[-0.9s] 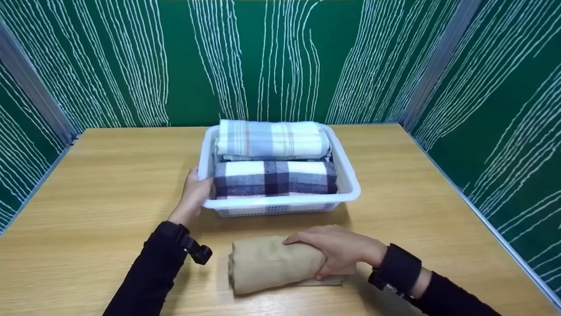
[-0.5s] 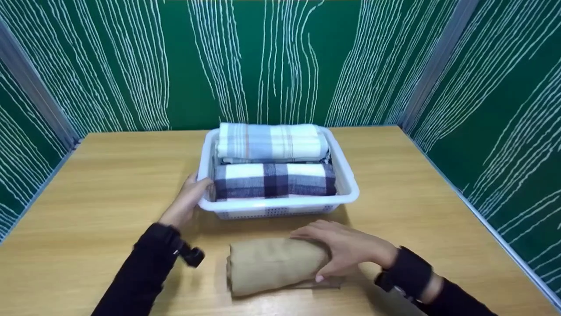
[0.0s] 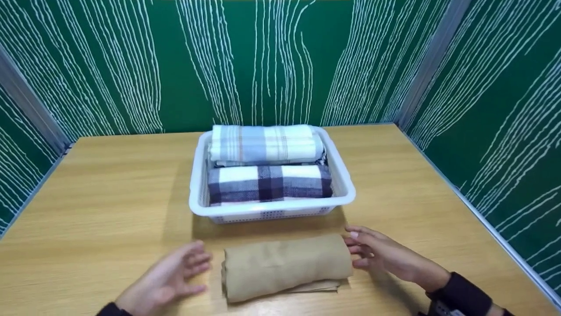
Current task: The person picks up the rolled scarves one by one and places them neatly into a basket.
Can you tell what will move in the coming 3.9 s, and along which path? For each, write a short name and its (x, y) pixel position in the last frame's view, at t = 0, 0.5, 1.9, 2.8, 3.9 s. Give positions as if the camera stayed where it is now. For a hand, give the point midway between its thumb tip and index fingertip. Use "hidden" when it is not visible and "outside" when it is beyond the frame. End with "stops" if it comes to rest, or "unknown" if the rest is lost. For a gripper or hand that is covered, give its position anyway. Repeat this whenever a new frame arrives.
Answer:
rolled tan scarf: (287, 268) (286, 268) (289, 274) (279, 192) hidden
left hand: (216, 244) (256, 262) (252, 275) (235, 196) unknown
right hand: (358, 229) (341, 239) (341, 266) (341, 172) unknown

